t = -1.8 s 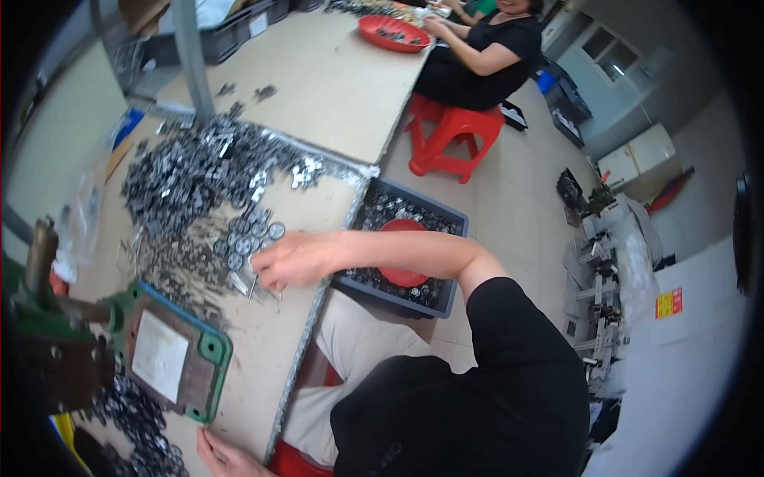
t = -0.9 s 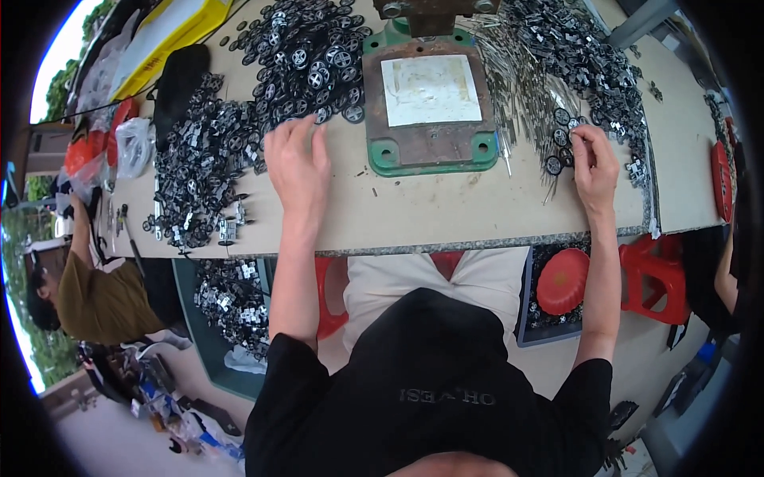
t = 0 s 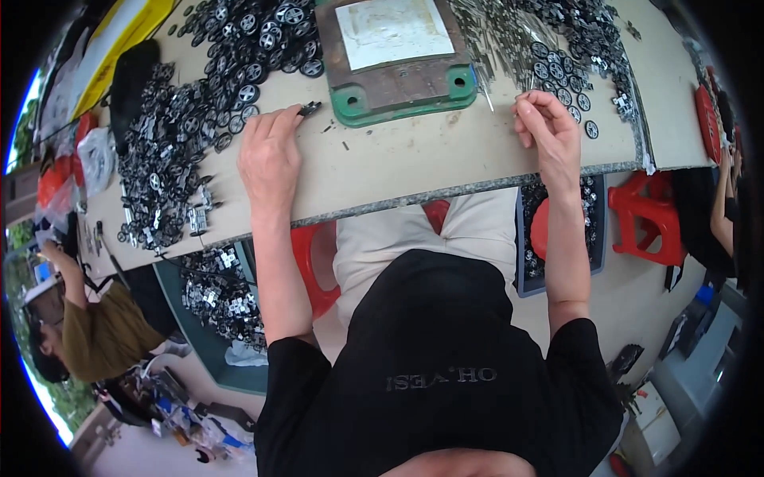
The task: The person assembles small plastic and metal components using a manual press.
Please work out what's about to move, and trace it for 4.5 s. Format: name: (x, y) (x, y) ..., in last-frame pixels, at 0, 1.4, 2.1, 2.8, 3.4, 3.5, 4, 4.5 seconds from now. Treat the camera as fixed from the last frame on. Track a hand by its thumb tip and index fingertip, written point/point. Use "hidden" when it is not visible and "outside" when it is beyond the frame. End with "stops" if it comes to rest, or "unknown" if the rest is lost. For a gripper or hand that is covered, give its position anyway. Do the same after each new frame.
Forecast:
black toy wheel with silver spokes: (310, 109) (428, 140) (426, 146) (425, 147) (448, 147) (450, 149) (455, 155) (451, 157)
thin metal axle: hidden (453, 121) (445, 132) (442, 136) (474, 137) (476, 140) (477, 148) (474, 152)
left hand: (294, 121)/(295, 109) (420, 149)/(425, 116) (419, 151)/(423, 122) (415, 152)/(422, 126) (445, 155)/(445, 125) (448, 158)/(447, 127) (452, 162)/(453, 135) (449, 166)/(448, 138)
right hand: (522, 104)/(516, 97) (453, 126)/(452, 112) (445, 142)/(443, 130) outside (515, 127)/(508, 112) (517, 127)/(509, 112) (514, 142)/(513, 119) (510, 149)/(511, 132)

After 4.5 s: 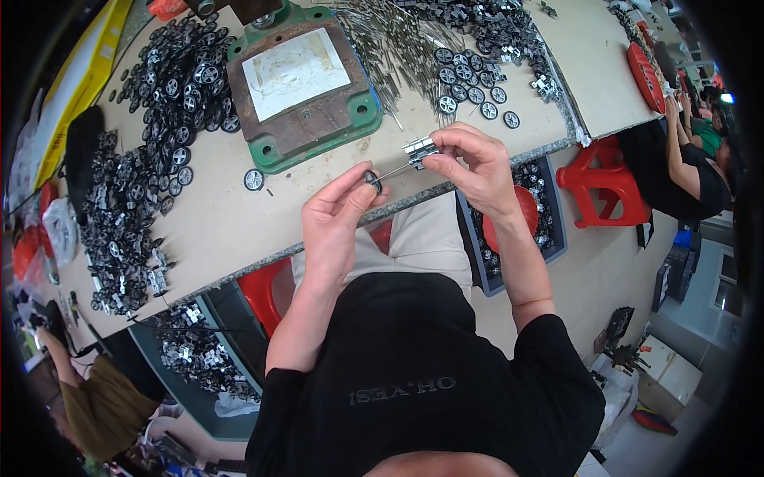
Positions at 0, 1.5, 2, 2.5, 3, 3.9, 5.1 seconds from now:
gray and silver toy gearbox: (420, 151) (385, 165) (379, 165) (378, 166) (385, 168) (389, 166) (277, 53)
black toy wheel with silver spokes: (448, 105) (448, 108) (417, 144) (414, 148) (414, 154) (413, 152) (278, 40)
left hand: (371, 190)/(367, 164) (365, 175)/(374, 151) (363, 176)/(374, 154) (361, 178)/(371, 157) (370, 180)/(378, 157) (376, 180)/(380, 155) (288, 55)/(272, 46)
right hand: (426, 160)/(425, 144) (448, 114)/(445, 91) (429, 156)/(417, 135) (418, 162)/(413, 137) (421, 165)/(400, 139) (413, 170)/(408, 157) (463, 72)/(458, 62)

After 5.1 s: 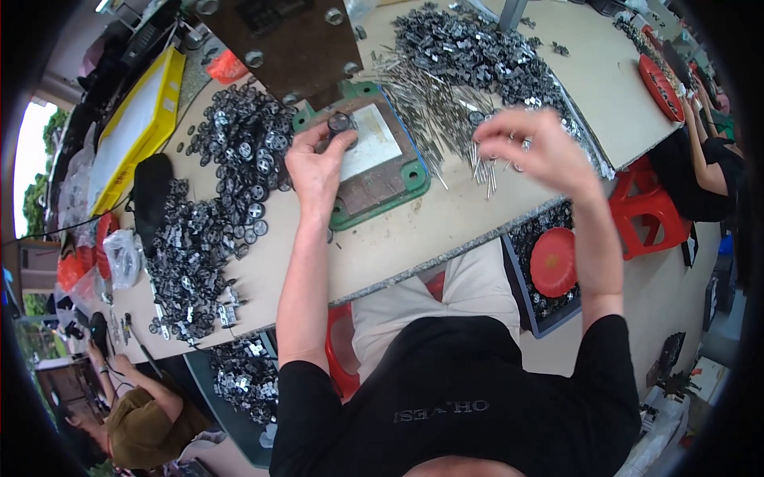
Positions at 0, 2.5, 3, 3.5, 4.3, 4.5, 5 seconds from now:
left hand: (349, 137)/(334, 127) (358, 141)/(343, 130) (347, 145)/(333, 138) (261, 194)/(257, 172) (226, 184)/(216, 185) (233, 188)/(224, 190) (258, 181)/(256, 182)

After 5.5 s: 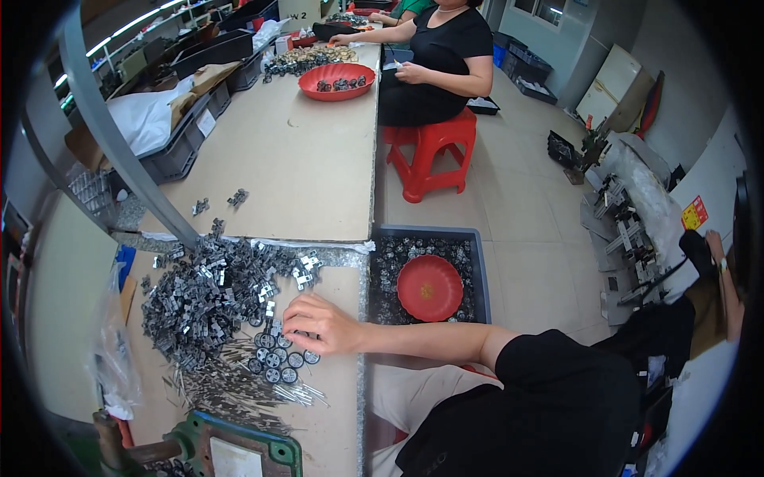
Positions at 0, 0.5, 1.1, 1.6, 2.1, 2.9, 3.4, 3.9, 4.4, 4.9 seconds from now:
right hand: (291, 338)/(290, 332) (289, 339)/(289, 335) (289, 341)/(289, 336) (293, 298)/(291, 295) (294, 300)/(292, 297) outside (374, 475)/outside outside (354, 476)/(344, 476) (363, 426)/(349, 429)

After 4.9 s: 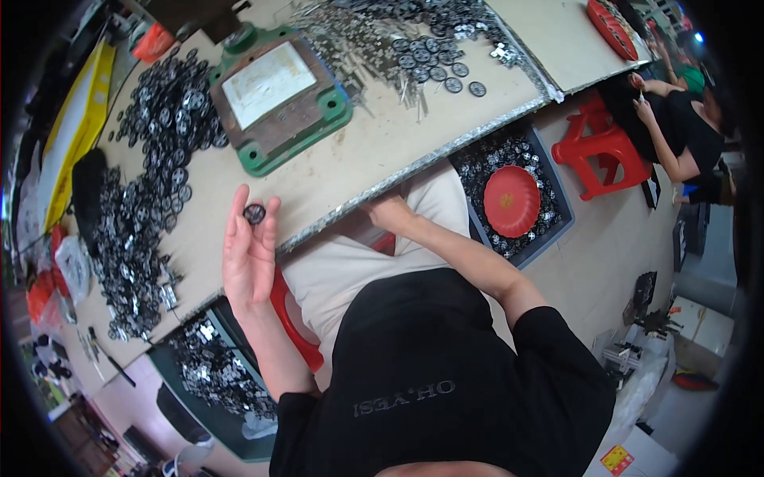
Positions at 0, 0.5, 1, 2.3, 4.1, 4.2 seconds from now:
black toy wheel with silver spokes: (254, 213) (337, 190) (335, 181) (345, 178) (340, 169) (339, 169)
thin metal axle: hidden hidden (360, 109) (354, 154) stops
left hand: (236, 220)/(245, 191) (313, 189)/(331, 170) (326, 186)/(333, 158) (332, 182)/(340, 157) (327, 172)/(333, 151) (327, 172)/(334, 151)
right hand: (365, 208)/(354, 198) (395, 206)/(383, 185) (364, 116)/(371, 108) (358, 157)/(355, 144) (443, 57)/(457, 50) (444, 57)/(456, 49)

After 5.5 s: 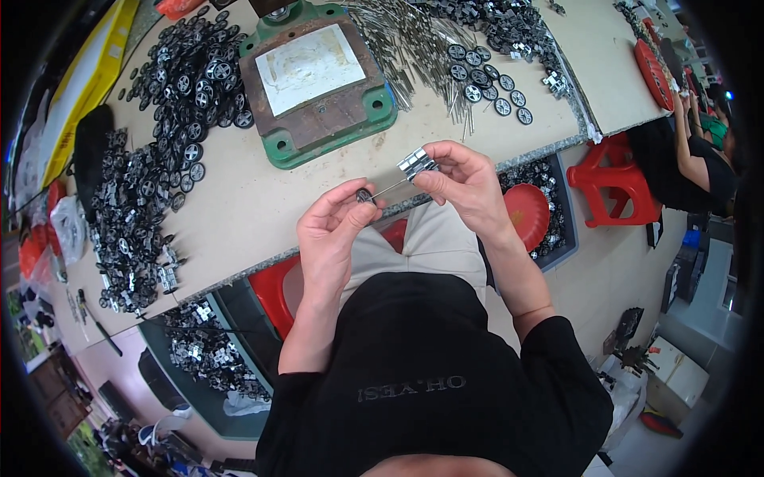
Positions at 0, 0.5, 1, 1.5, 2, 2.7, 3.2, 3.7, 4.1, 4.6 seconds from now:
black toy wheel with silver spokes: (365, 197) (364, 195) (369, 195) (370, 197) (385, 194) (383, 196) (392, 195) (390, 190) (387, 194) (382, 190)
thin metal axle: (389, 187) (388, 186) (392, 186) (392, 188) (407, 188) (401, 187) (414, 182) (412, 179) (412, 185) (405, 178)
gray and silver toy gearbox: (418, 165) (419, 165) (420, 163) (419, 164) (401, 184) (401, 187) (409, 182) (406, 180) (406, 187) (401, 177)
black toy wheel with silver spokes: (524, 116) (524, 116) (524, 116) (524, 116) (524, 116) (519, 116) (434, 165) (431, 163) (432, 176) (422, 167)
left hand: (368, 206)/(361, 180) (369, 205)/(362, 180) (371, 205)/(364, 179) (375, 207)/(365, 180) (389, 205)/(379, 175) (376, 198)/(381, 171) (392, 199)/(388, 174) (394, 199)/(386, 173) (389, 202)/(382, 178) (386, 198)/(380, 173)
right hand: (420, 176)/(415, 155) (419, 180)/(416, 157) (419, 176)/(417, 154) (421, 175)/(421, 151) (400, 197)/(396, 175) (521, 121)/(524, 115) (441, 177)/(440, 160) (439, 175)/(438, 161) (439, 195)/(439, 169) (424, 184)/(415, 168)

